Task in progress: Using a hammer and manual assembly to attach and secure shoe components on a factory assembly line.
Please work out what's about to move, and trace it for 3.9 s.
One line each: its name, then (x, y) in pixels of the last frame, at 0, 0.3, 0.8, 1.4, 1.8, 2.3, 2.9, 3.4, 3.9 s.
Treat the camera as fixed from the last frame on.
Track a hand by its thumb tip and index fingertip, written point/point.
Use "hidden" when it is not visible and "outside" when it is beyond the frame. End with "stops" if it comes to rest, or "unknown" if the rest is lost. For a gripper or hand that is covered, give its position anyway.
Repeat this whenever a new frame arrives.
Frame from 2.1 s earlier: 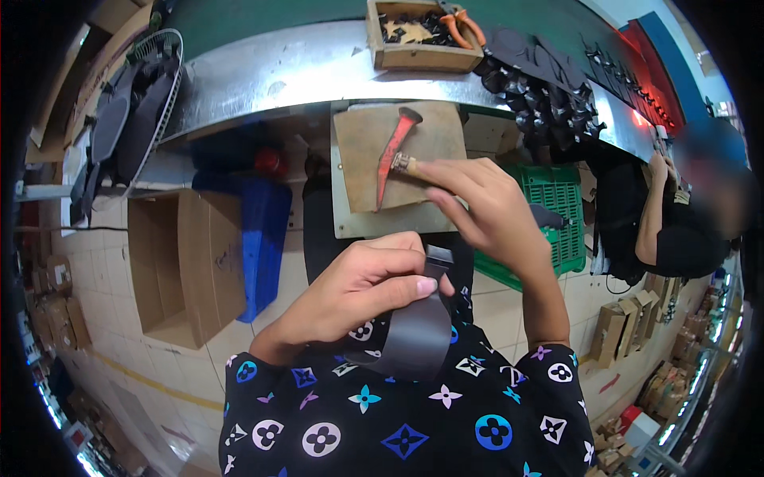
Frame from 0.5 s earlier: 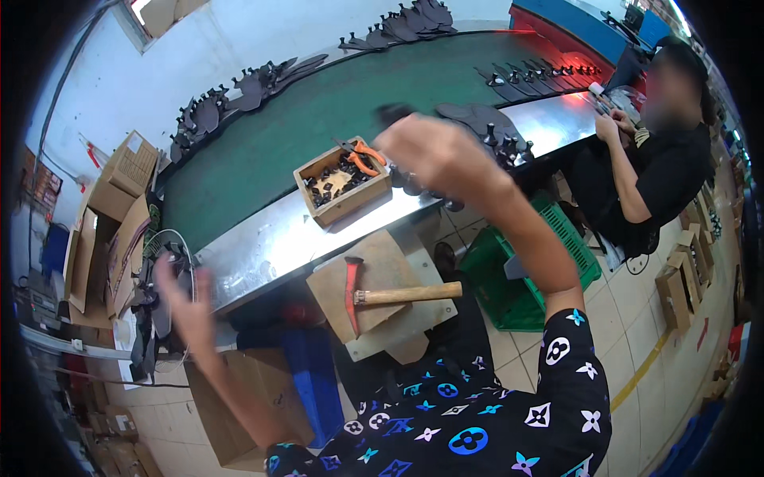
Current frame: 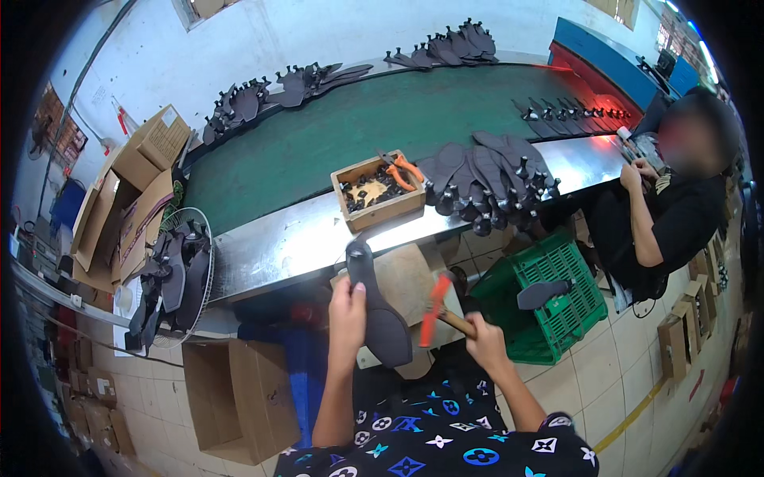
red-headed hammer with wooden handle: (449, 317) (500, 344) (494, 257) (423, 247) (397, 242) (393, 266) (387, 275) (426, 287) (454, 290)
black heeled shoe sole: (377, 308) (383, 308) (383, 308) (383, 309) (392, 321) (417, 321) stops
small black heel tip: hidden hidden (403, 207) (390, 255) (385, 259) (382, 277) stops
left hand: (364, 289)/(355, 276) (357, 199)/(351, 193) (392, 229)/(399, 214) (374, 260)/(359, 248) (389, 272)/(381, 255) (390, 284)/(383, 272) (391, 283)/(384, 266) (393, 291)/(380, 259) (395, 296)/(373, 250)
right hand: (465, 334)/(468, 319) (480, 351)/(481, 354) (461, 268)/(459, 261) (401, 265)/(402, 257) (396, 260)/(401, 250) (400, 278)/(396, 261) (402, 278)/(397, 265) (424, 298)/(420, 279) (440, 302)/(435, 285)

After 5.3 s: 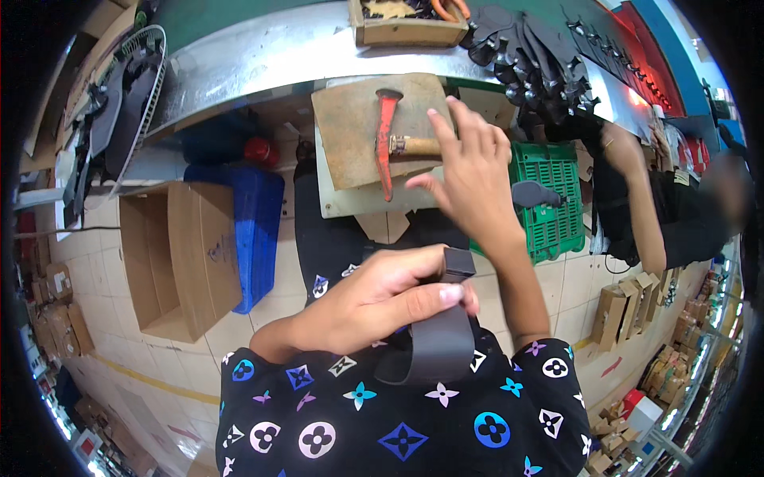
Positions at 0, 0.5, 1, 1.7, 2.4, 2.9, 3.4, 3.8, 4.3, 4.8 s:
red-headed hammer with wooden handle: (415, 145) (487, 136) (540, 243) (539, 244) (533, 225) (570, 152) (560, 148) (503, 85) (412, 78) (444, 70)
black heeled shoe sole: (439, 334) (273, 21) (215, 44) stops
black heeled shoe sole: hidden hidden (547, 34) (592, 3) (429, 146) (429, 146) (429, 146) (397, 150) (399, 171) (404, 174)
small black heel tip: hidden hidden hidden hidden hidden (474, 83) (479, 145) (440, 102) (396, 93) (398, 99)
left hand: (454, 299)/(464, 313) (185, 31)/(186, 33) (546, 75)/(538, 53) outside outside (465, 90)/(465, 64) (451, 151)/(497, 72) (394, 97)/(370, 51) (396, 114)/(389, 96) (398, 109)/(399, 94)
right hand: (413, 167)/(442, 115) (482, 163)/(478, 175) (527, 236)/(515, 252) (524, 230)/(513, 250) (512, 211)/(504, 228) (520, 137)/(513, 114) (487, 160)/(485, 133) (452, 115)/(448, 102) (409, 100)/(409, 86) (438, 118)/(441, 95)

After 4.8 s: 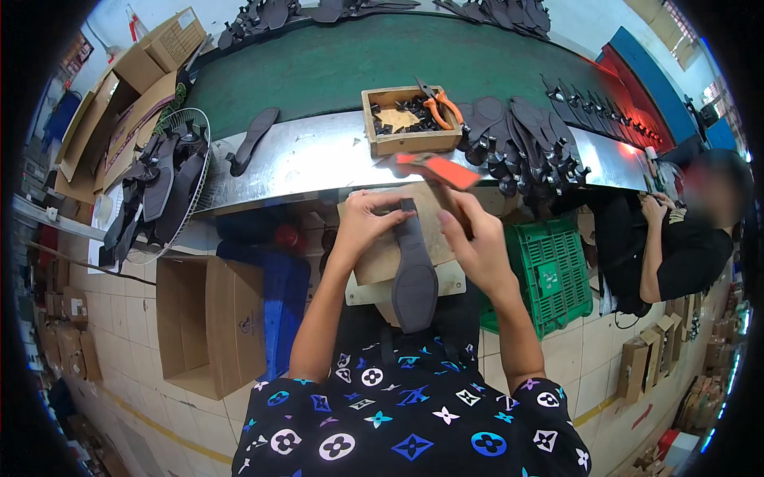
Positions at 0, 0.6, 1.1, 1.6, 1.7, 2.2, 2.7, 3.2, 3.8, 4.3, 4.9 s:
red-headed hammer with wooden handle: (439, 182) (445, 225) (480, 219) (413, 250) (413, 250) (413, 250) (413, 250) (440, 268) (509, 301) (550, 244) (519, 187)
black heeled shoe sole: (414, 268) (418, 268) (426, 284) (419, 390) (414, 398) (352, 259) (272, 134) stops
black heeled shoe sole: hidden hidden hidden hidden hidden hidden (495, 116) (381, 240) (393, 248) stops
small black heel tip: (407, 205) (410, 219) (414, 231) (434, 335) (437, 350) hidden hidden hidden hidden hidden hidden
small black heel tip: hidden hidden hidden hidden hidden hidden hidden hidden hidden (427, 138) (452, 201)
left hand: (407, 215)/(408, 201) (411, 226)/(369, 160) (408, 242)/(411, 227) (425, 356)/(437, 367) (425, 367)/(439, 374) (280, 201)/(281, 205) (346, 174)/(309, 129) (366, 207)/(351, 191) (387, 106)/(386, 105) (420, 134)/(415, 148) (423, 201)/(412, 183)
right hand: (437, 224)/(439, 204) (452, 258)/(444, 226) (476, 243)/(478, 211) (441, 357)/(421, 325) (444, 365)/(427, 334) (458, 234)/(455, 201) (509, 115)/(506, 125) (468, 289)/(473, 252) (491, 315)/(490, 316) (515, 250)/(510, 244) (458, 217)/(459, 202)

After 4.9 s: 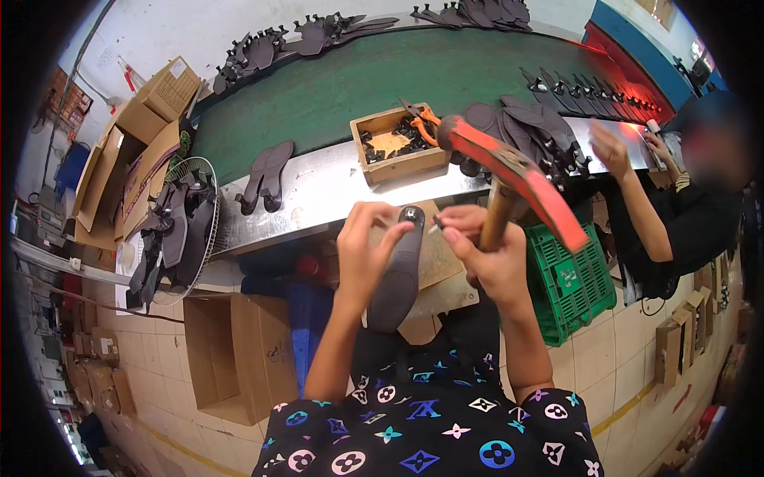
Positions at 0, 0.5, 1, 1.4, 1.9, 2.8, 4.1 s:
red-headed hammer with wooden handle: (504, 197) (395, 206) (408, 210) (477, 232) (451, 243) (398, 278) (398, 278)
black heeled shoe sole: (398, 272) (410, 292) (414, 292) (414, 290) (420, 287) (420, 410) (259, 184)
small black heel tip: (438, 222) (402, 227) (401, 229) (400, 230) (405, 227) (432, 360) hidden
left hand: (413, 225)/(400, 209) (403, 240)/(399, 219) (400, 240)/(395, 218) (407, 253)/(374, 200) (409, 252)/(396, 211) (421, 376)/(439, 399) (338, 203)/(324, 189)
right hand: (445, 237)/(445, 222) (412, 228)/(410, 214) (424, 244)/(423, 222) (453, 273)/(455, 245) (444, 277)/(446, 250) (435, 375)/(423, 350) (407, 254)/(432, 208)

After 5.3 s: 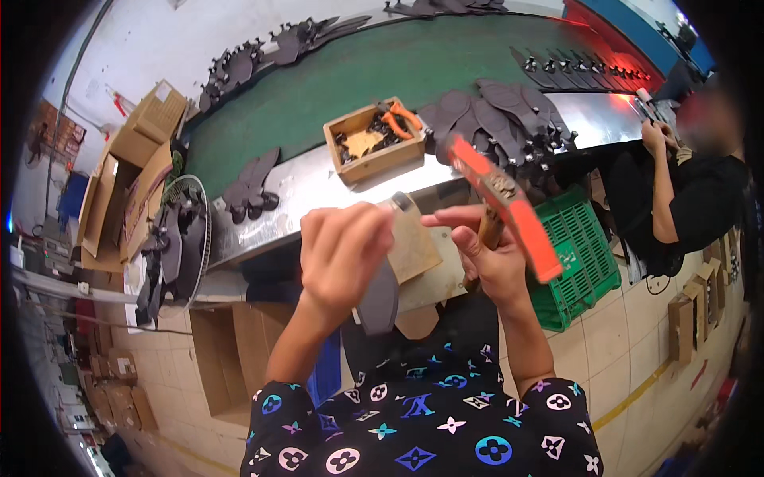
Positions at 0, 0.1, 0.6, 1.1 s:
red-headed hammer with wooden handle: (494, 215) (488, 218) (393, 188) (377, 223)
black heeled shoe sole: (382, 280) (382, 280) (378, 281) (396, 291)
small black heel tip: (392, 207) (409, 248) (369, 218) hidden
left hand: (379, 215)/(377, 199) (380, 265)/(380, 252) (374, 229)/(364, 214) (372, 236)/(367, 219)
right hand: (454, 230)/(443, 219) (423, 252)/(416, 234) (380, 220)/(381, 214) (385, 229)/(375, 213)

